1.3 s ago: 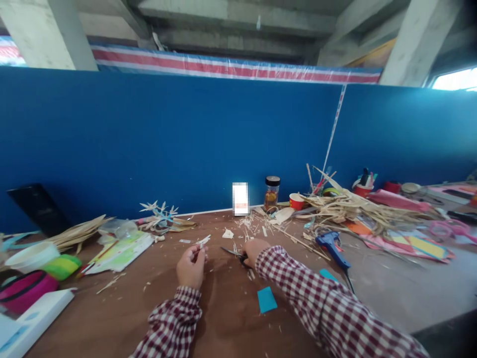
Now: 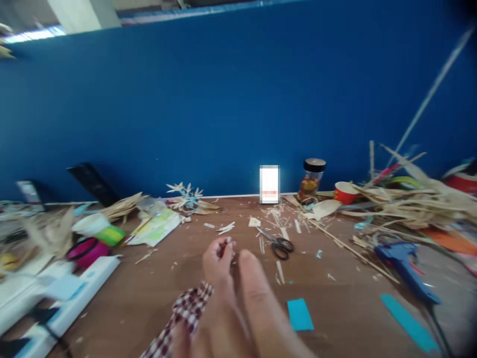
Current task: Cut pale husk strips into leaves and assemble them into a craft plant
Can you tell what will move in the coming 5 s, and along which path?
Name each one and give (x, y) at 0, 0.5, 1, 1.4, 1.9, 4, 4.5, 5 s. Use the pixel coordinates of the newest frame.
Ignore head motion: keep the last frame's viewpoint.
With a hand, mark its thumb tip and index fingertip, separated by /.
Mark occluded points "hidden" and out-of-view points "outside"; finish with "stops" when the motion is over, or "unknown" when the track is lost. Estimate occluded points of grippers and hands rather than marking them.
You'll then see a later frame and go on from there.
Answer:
long pale husk strip: (344, 247) (344, 247) (344, 247) (344, 247) (344, 247) (340, 199) (345, 202) (346, 196)
short pale husk piece: (230, 241) (230, 240) (228, 240) (239, 247) (257, 258) hidden hidden hidden
left hand: (232, 243)/(230, 240) (233, 243)/(232, 240) (234, 244)/(229, 240) (240, 245)/(236, 238) (276, 256)/(281, 257) unknown

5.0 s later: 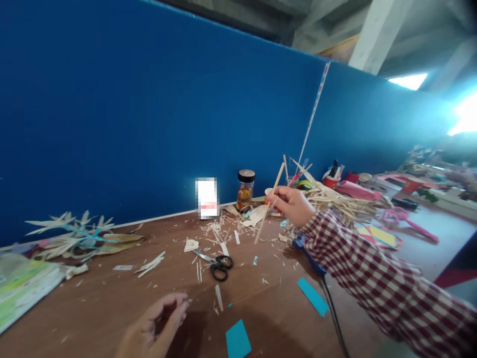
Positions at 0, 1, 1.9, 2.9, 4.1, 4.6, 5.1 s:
long pale husk strip: (270, 203) (215, 204) (187, 207) (155, 259) (161, 280) (155, 281) (182, 249)
right hand: (268, 194)/(268, 200) (243, 223)/(237, 224) (225, 246)/(222, 232) (259, 200)/(251, 188) (177, 280)/(170, 269) (202, 247)/(196, 240) (195, 259)/(190, 255)

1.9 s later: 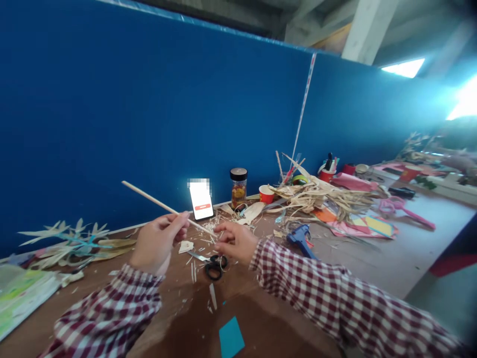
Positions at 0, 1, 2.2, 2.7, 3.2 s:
long pale husk strip: (170, 210) (145, 262) (157, 283) (152, 284) (179, 252)
left hand: (191, 214)/(187, 221) (165, 269)/(162, 275) (162, 271)/(165, 282) (145, 274)/(149, 283) (164, 280)/(165, 277)
right hand: (216, 246)/(213, 232) (248, 198)/(241, 187) (168, 282)/(163, 272) (193, 248)/(187, 242) (188, 261)/(182, 256)

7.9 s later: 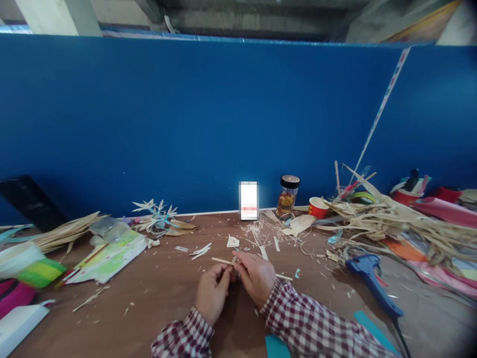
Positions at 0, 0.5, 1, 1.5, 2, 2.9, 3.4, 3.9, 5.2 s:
long pale husk strip: (238, 266) (244, 263) (242, 264) (239, 264) (241, 262) (239, 265) (257, 254) (240, 265) (241, 267)
short pale husk piece: (233, 261) (234, 264) (223, 256) hidden hidden (233, 260) (238, 267) hidden (218, 265)
left hand: (233, 267)/(236, 277) (235, 269)/(237, 279) (224, 262)/(225, 265) (232, 268)/(234, 273) (232, 267)/(234, 271) (232, 268)/(233, 276) (237, 271)/(239, 276) (233, 269)/(235, 276) (226, 266)/(223, 259)
right hand: (239, 265)/(232, 253) (241, 257)/(237, 260) (238, 263)/(234, 265) (237, 264)/(229, 253) (238, 261)/(230, 257) (236, 263)/(231, 251) (248, 246)/(244, 250) (234, 262)/(229, 263) (240, 267)/(236, 270)

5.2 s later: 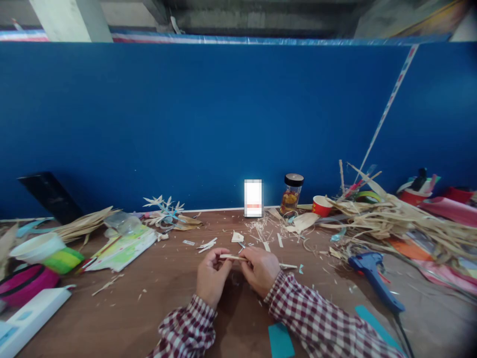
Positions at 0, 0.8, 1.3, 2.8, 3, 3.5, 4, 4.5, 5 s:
long pale husk strip: (246, 260) (245, 256) (249, 261) (247, 252) (260, 232) (241, 259) (243, 262) (257, 237) (243, 255)
short pale husk piece: (224, 257) (222, 250) (229, 257) (241, 258) (240, 250) (233, 249) (237, 260) (239, 251) (240, 257)
left hand: (232, 258)/(229, 252) (235, 255)/(233, 257) (238, 259)/(236, 261) (242, 263)/(243, 275) (240, 260)/(243, 271) (237, 258)/(239, 262) (241, 263)/(242, 275) (239, 261)/(242, 269) (241, 263)/(242, 274)
right hand: (245, 260)/(241, 262) (241, 257)/(238, 252) (240, 258)/(236, 249) (246, 249)/(240, 249) (260, 234)/(255, 231) (241, 256)/(240, 260) (243, 259)/(234, 261) (256, 237)/(251, 234) (242, 254)/(239, 258)

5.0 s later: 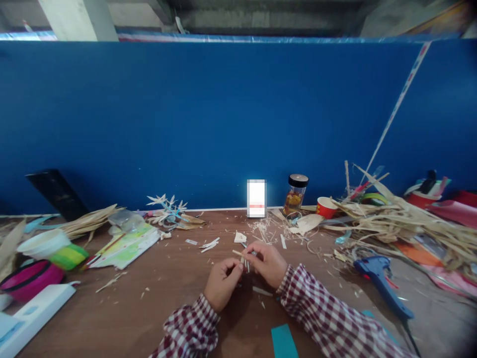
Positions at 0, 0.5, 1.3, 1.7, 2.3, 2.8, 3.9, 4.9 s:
long pale husk strip: (246, 256) (245, 254) (249, 254) (248, 251) (260, 242) (259, 241) hidden hidden
short pale husk piece: (243, 258) (242, 258) (242, 256) (244, 258) (192, 245) (209, 239) stops
left hand: (244, 264)/(245, 275) (243, 262)/(246, 269) (243, 262)/(245, 269) (246, 266)/(248, 275) (194, 246)/(196, 244) (196, 252)/(200, 252) (202, 252)/(204, 245) (191, 240)/(190, 235)
right hand: (245, 255)/(243, 259) (247, 252)/(243, 256) (250, 252)/(243, 254) (252, 251)/(246, 252) (262, 242)/(258, 240) (264, 243)/(259, 240) (261, 244)/(255, 243) (260, 245)/(255, 243)

